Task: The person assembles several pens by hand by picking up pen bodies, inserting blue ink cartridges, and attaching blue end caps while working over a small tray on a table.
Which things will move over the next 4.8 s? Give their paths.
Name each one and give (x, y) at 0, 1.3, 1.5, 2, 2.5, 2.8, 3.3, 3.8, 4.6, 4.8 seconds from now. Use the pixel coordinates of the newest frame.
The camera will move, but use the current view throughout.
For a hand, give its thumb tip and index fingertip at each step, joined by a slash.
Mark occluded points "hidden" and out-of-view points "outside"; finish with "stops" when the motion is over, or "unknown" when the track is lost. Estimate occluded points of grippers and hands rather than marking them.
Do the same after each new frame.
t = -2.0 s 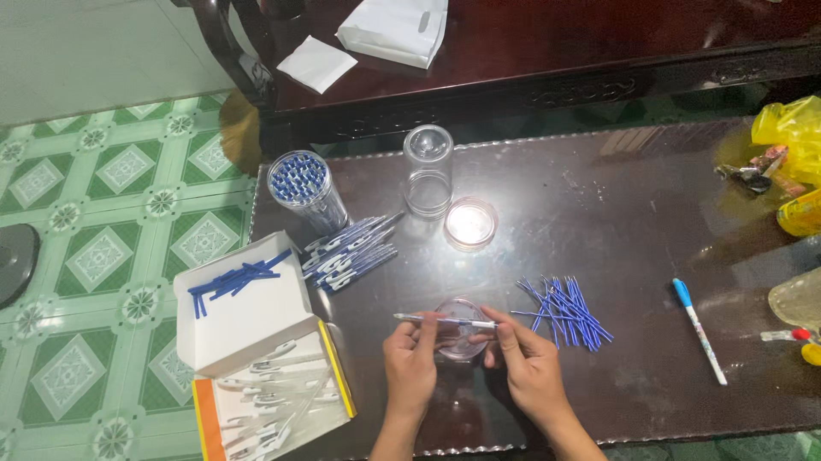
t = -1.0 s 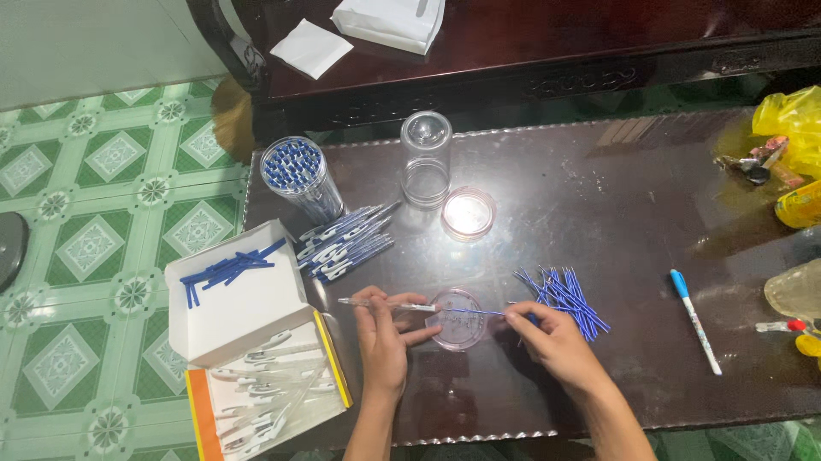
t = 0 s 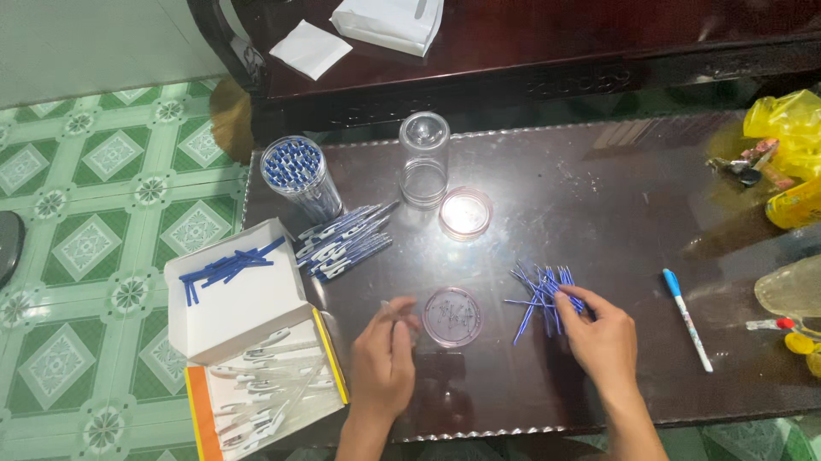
clear pen with white clip: hidden (356, 272) (393, 276) (441, 305) (406, 306) (403, 311) (417, 323) (371, 311) (426, 333) (428, 332)
thin blue ink cartridge: hidden hidden hidden hidden hidden hidden hidden (464, 310) (500, 309) (525, 289)
blue pen end cap: hidden hidden hidden hidden (499, 299) (493, 332) hidden hidden hidden hidden
left hand: (398, 325)/(417, 304) (435, 409)/(425, 413) (376, 373)/(388, 373) (418, 299)/(424, 306) (366, 293)/(383, 297) (376, 296)/(386, 303) (392, 314)/(405, 316) (336, 302)/(352, 305) (449, 325)/(452, 322) (450, 331)/(449, 310)
right hand: (559, 299)/(559, 294) (354, 281)/(354, 279) (391, 281)/(388, 271) (493, 300)/(473, 293) (521, 293)/(502, 294) (496, 303)/(483, 311) (462, 324)/(446, 332) (505, 315)/(497, 311) (528, 310)/(519, 310) (560, 293)/(553, 291)

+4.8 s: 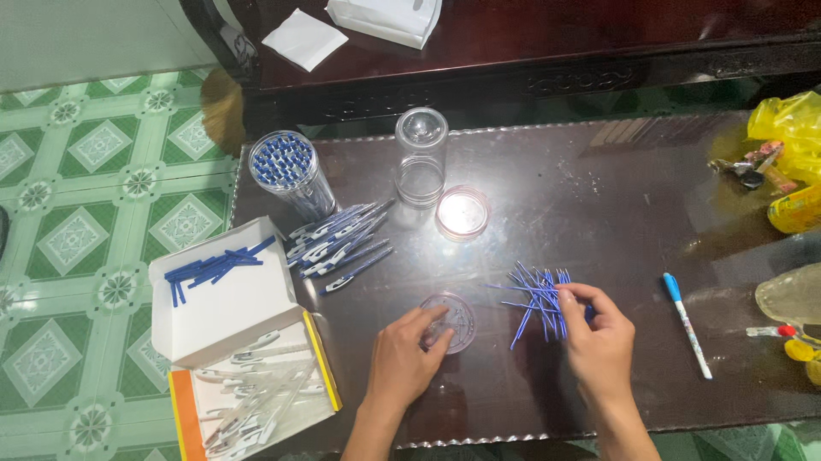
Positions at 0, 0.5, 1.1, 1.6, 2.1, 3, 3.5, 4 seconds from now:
clear pen with white clip: (427, 333) (316, 329) hidden hidden hidden hidden hidden hidden
clear pen with white clip: (358, 270) (358, 270) (360, 276) (363, 282) (426, 308) (414, 310) (392, 310) (412, 321)
left hand: (449, 332)/(448, 310) (330, 353)/(349, 314) (407, 404)/(382, 415) (391, 365)/(411, 389) (405, 301)/(426, 299) (389, 299)/(406, 311) (364, 303)/(380, 308) (438, 312)/(433, 299)
right hand: (564, 293)/(556, 292) (601, 298)/(603, 303) (270, 286)/(256, 257) (361, 292)/(354, 281) (483, 301)/(454, 294) (469, 316)/(462, 325) (520, 297)/(517, 294) (534, 293)/(537, 287)

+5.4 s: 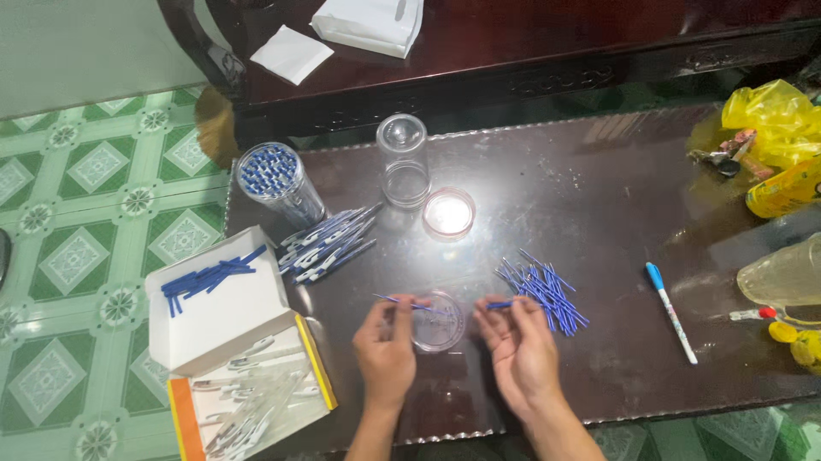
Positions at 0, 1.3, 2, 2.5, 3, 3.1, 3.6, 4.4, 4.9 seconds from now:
clear pen with white clip: hidden hidden hidden (392, 272) (440, 314) (437, 315) (417, 321) (385, 320) (383, 317)
thin blue ink cartridge: (410, 305) (516, 280) (483, 269) stops
blue pen end cap: (499, 305) hidden (229, 302) hidden hidden hidden hidden hidden hidden
blue pen end cap: hidden hidden hidden hidden hidden hidden (459, 318) (476, 313) hidden
left hand: (404, 300)/(416, 302) (397, 342)/(392, 332) (435, 416)/(417, 410) (409, 361)/(402, 342) (412, 312)/(425, 313) (406, 309)/(426, 314) (370, 307)/(397, 322) (377, 311)/(384, 312) (372, 310)/(377, 312)
right hand: (515, 304)/(516, 301) (504, 284)/(512, 277) (284, 265)/(271, 256) (377, 274)/(373, 265) (489, 303)/(463, 295) (486, 304)/(462, 295) (472, 315)/(448, 302) (490, 300)/(476, 307) (470, 309)/(457, 313)

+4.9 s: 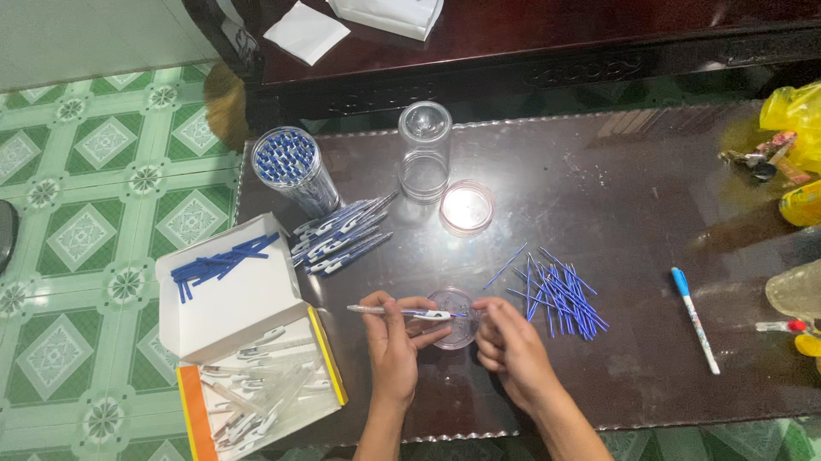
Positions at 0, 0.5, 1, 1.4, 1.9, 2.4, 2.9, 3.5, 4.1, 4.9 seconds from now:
clear pen with white clip: (400, 311) (375, 307) (410, 319) (417, 306) hidden hidden hidden hidden hidden hidden
clear pen with white clip: hidden hidden hidden hidden hidden hidden (365, 274) (455, 307) (454, 315) (395, 322)
thin blue ink cartridge: (464, 314) (478, 309) (482, 310) (530, 296) hidden hidden hidden hidden hidden hidden
left hand: (390, 303)/(394, 305) (365, 297)/(372, 298) (426, 311)/(429, 307) (417, 311)/(437, 297) (293, 362)/(315, 337) (399, 418)/(394, 428) (406, 390)/(410, 389) (420, 321)/(424, 315) (415, 312)/(426, 349) (361, 298)/(368, 304)
right hand: (489, 307)/(475, 310) (514, 311)/(512, 310) (515, 321)/(506, 316) (551, 298)/(545, 293) (602, 321)/(590, 316) (281, 254)/(285, 241) (377, 282)/(361, 273) (468, 308)/(467, 298) (504, 297)/(472, 293) (580, 282)/(554, 291)

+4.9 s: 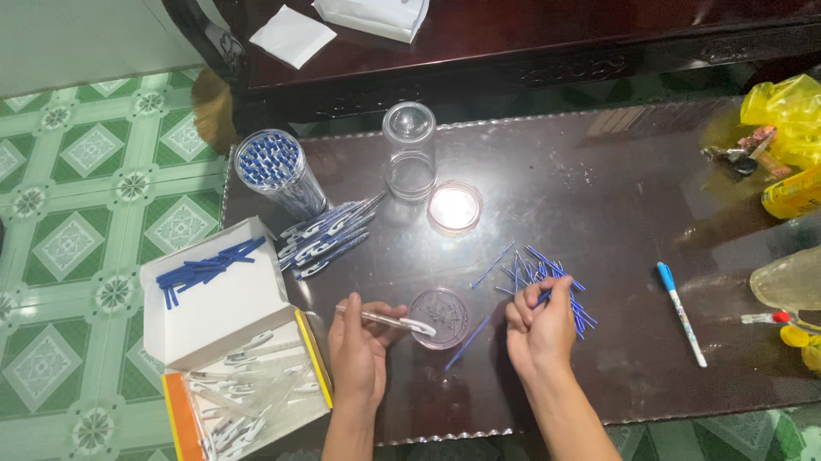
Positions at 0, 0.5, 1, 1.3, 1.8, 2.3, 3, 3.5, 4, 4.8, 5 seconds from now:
clear pen with white clip: (387, 320) (387, 324) (415, 315) (385, 311) (378, 326) hidden hidden hidden hidden hidden hidden
clear pen with white clip: hidden hidden hidden hidden hidden hidden (332, 262) (334, 267) (459, 313) (446, 322) (430, 316)
thin blue ink cartridge: (468, 342) (464, 347) (477, 356) (474, 363) (469, 376) (561, 318) hidden hidden hidden hidden hidden
left hand: (353, 297)/(361, 303) (347, 298)/(364, 309) (414, 310)/(417, 308) (364, 313)/(368, 309) (350, 325)/(355, 325) (233, 357)/(240, 347) (348, 405)/(341, 397) (395, 390)/(390, 386) (426, 325)/(427, 324) (400, 309)/(418, 354) (413, 316)/(427, 313)
right hand: (569, 276)/(544, 286) (491, 339)/(479, 326) (501, 344)/(488, 332) (495, 345)/(495, 351) (488, 370)/(496, 373) (562, 308)/(577, 302) (330, 265)/(321, 254) (342, 274)/(339, 267) (483, 309)/(484, 304) (495, 308)/(464, 303) (483, 307)/(460, 300)

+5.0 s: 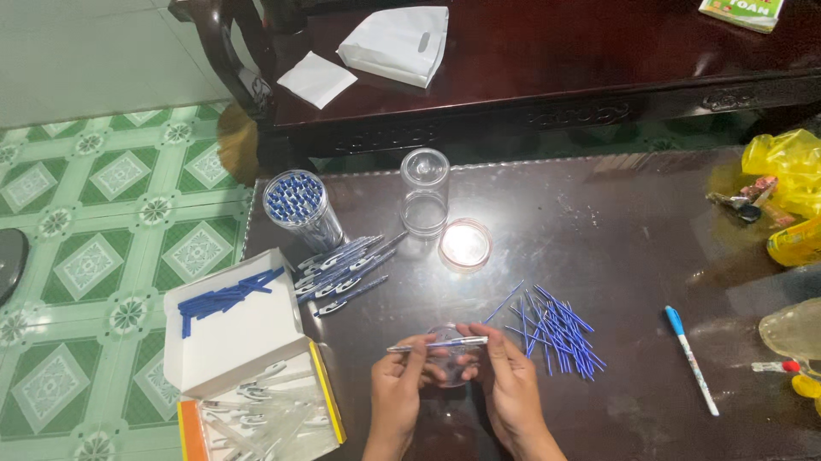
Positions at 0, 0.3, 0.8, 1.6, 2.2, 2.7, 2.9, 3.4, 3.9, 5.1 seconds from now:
clear pen with white clip: (439, 343) (390, 337) (393, 334) (393, 346) hidden hidden hidden hidden hidden hidden
clear pen with white clip: (351, 296) (351, 296) (351, 296) (351, 296) (351, 296) (346, 295) (364, 306) (464, 350) (455, 348) (446, 345)
thin blue ink cartridge: hidden (471, 332) (496, 359) hidden hidden hidden hidden hidden hidden hidden
blue pen end cap: hidden (516, 328) (552, 326) (647, 335) hidden hidden hidden hidden hidden hidden
left hand: (423, 342)/(436, 340) (366, 336)/(387, 335) (396, 328)/(390, 331) (404, 341)/(396, 332) (312, 420)/(305, 391) (474, 459)/(475, 451) (475, 452)/(475, 434) (436, 355)/(441, 345) (425, 344)/(432, 361) (414, 348)/(426, 345)
right hand: (491, 336)/(469, 328) (542, 321)/(521, 325) (581, 314)/(556, 318) (690, 333)/(651, 327) (426, 329)/(419, 318) (350, 302)/(346, 296) (362, 311)/(368, 307) (493, 344)/(489, 339) (504, 338)/(479, 326) (499, 337)/(473, 324)

